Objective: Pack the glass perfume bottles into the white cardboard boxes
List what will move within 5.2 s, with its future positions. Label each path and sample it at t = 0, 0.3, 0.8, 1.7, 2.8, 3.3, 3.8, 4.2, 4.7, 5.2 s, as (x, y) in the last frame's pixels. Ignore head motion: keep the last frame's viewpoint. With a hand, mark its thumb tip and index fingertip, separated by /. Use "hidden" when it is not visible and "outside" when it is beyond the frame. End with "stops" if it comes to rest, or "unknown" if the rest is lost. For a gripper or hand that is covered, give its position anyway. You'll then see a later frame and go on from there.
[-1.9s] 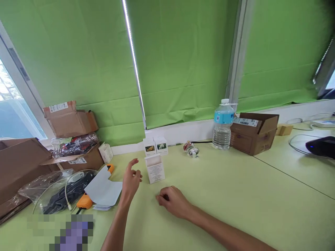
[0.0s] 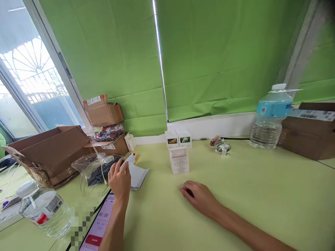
white folded paper liner: (133, 170) (139, 170) (150, 163) (176, 178) (193, 179) (187, 183) (184, 179) (182, 178) (187, 176) (199, 154)
left hand: (127, 166)/(129, 162) (135, 166)/(136, 159) (139, 168)/(136, 160) (159, 175)/(156, 168) (182, 184)/(180, 174) (183, 187)/(182, 180) (180, 181)/(179, 178) (179, 182)/(178, 177) (171, 174)/(172, 170) (178, 161)/(176, 151)
right hand: (183, 188)/(188, 198) (183, 189)/(186, 197) (184, 190)/(188, 198) (189, 182)/(181, 180) (194, 169)/(190, 170) (189, 181)/(183, 173) (190, 178)/(188, 162) (189, 180)/(185, 167) (190, 176)/(188, 174) (203, 152)/(199, 152)

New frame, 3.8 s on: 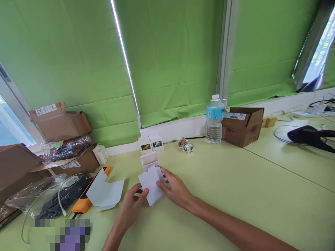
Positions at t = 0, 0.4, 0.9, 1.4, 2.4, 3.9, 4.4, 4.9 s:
white cardboard perfume box: (150, 162) (150, 162) (150, 162) (151, 169) (163, 179) stops
white folded paper liner: (152, 185) (151, 185) (154, 183) (162, 158) (161, 156) (160, 162) stops
left hand: (149, 189)/(150, 184) (149, 190)/(149, 184) (141, 184)/(143, 178) (148, 167)/(146, 157) (156, 174)/(153, 167) stops
right hand: (160, 183)/(157, 167) (158, 185)/(154, 172) (158, 181)/(157, 179) (167, 156)/(165, 155) (167, 154)/(164, 152) (166, 158)/(163, 155) (165, 159)/(164, 157) (164, 159)/(163, 158)

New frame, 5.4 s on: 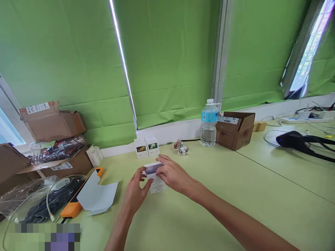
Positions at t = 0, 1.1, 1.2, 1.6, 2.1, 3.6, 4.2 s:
white cardboard perfume box: (156, 180) (157, 178) (157, 178) (157, 178) (155, 174) (146, 167) (147, 168)
round clear glass perfume bottle: (183, 149) (183, 149) (183, 149) (183, 149) (183, 150) hidden (176, 174)
small silver perfume cap: (184, 153) (184, 153) (184, 153) (184, 153) hidden hidden (181, 182)
left hand: (151, 179)/(148, 169) (154, 182)/(150, 170) (153, 182)/(150, 170) (154, 183)/(151, 171) (153, 184)/(150, 174) (147, 178)/(139, 171) (161, 184)/(159, 178)
right hand: (157, 173)/(159, 178) (161, 168)/(160, 172) (161, 169)/(160, 174) (159, 170)/(158, 170) (182, 145)/(181, 150) unknown

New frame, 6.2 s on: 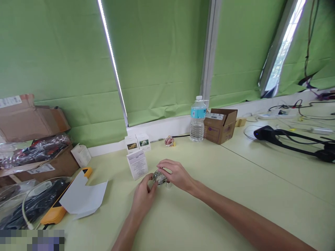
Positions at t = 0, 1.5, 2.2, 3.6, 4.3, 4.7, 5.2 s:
small silver perfume cap: (169, 184) (169, 184) hidden hidden hidden hidden (168, 166)
right hand: (160, 170)/(156, 169) (161, 170)/(156, 168) (161, 170)/(159, 172) (161, 169)/(162, 175) (160, 170)/(158, 168) (164, 183)/(173, 182) (170, 166)/(166, 166)

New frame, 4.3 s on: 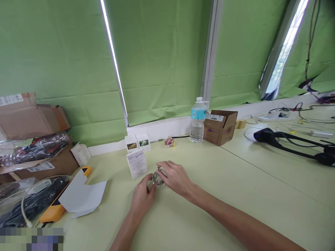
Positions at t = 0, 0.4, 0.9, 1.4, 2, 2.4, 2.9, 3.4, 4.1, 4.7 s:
white cardboard perfume box: (137, 165) (137, 165) (137, 165) (137, 165) (137, 165) (137, 165) (137, 163) (146, 171) (150, 171) (153, 174)
round clear glass perfume bottle: (158, 179) (159, 177) (159, 177) (158, 178) (157, 179) (160, 178) (159, 179) (160, 165) (158, 170) (158, 175)
small silver perfume cap: hidden hidden (167, 167) (158, 168) (158, 167) (159, 168) (159, 169) (173, 163) (167, 169) (163, 174)
left hand: (155, 183)/(156, 178) (156, 183)/(156, 178) (156, 183)/(156, 177) (155, 183)/(156, 177) (155, 184)/(156, 178) (155, 182)/(154, 174) (136, 172)/(127, 163) (143, 177)/(143, 167) (148, 179)/(148, 169) (148, 181)/(149, 171)
right hand: (159, 170)/(158, 168) (163, 184)/(172, 182) (169, 167)/(166, 166) (162, 170)/(155, 165) (161, 171)/(157, 169) (160, 178)/(161, 175) (160, 180)/(162, 176) (165, 170)/(164, 160) (165, 174)/(160, 164) (163, 180)/(159, 172)

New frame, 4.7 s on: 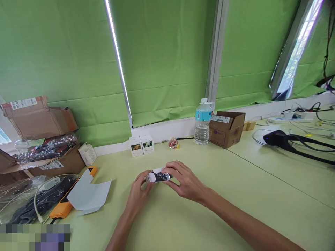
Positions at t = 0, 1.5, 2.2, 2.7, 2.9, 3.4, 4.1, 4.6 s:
round clear glass perfume bottle: (161, 176) (159, 177) (154, 171) (153, 170) hidden hidden hidden hidden
small silver perfume cap: (166, 176) hidden (155, 169) (154, 169) hidden hidden hidden hidden
right hand: (166, 182)/(162, 174) (166, 177)/(161, 174) (167, 179)/(160, 171) (168, 178)/(160, 168) (168, 178)/(160, 166) (167, 180)/(160, 163) (168, 176)/(165, 161) (170, 171)/(164, 168)

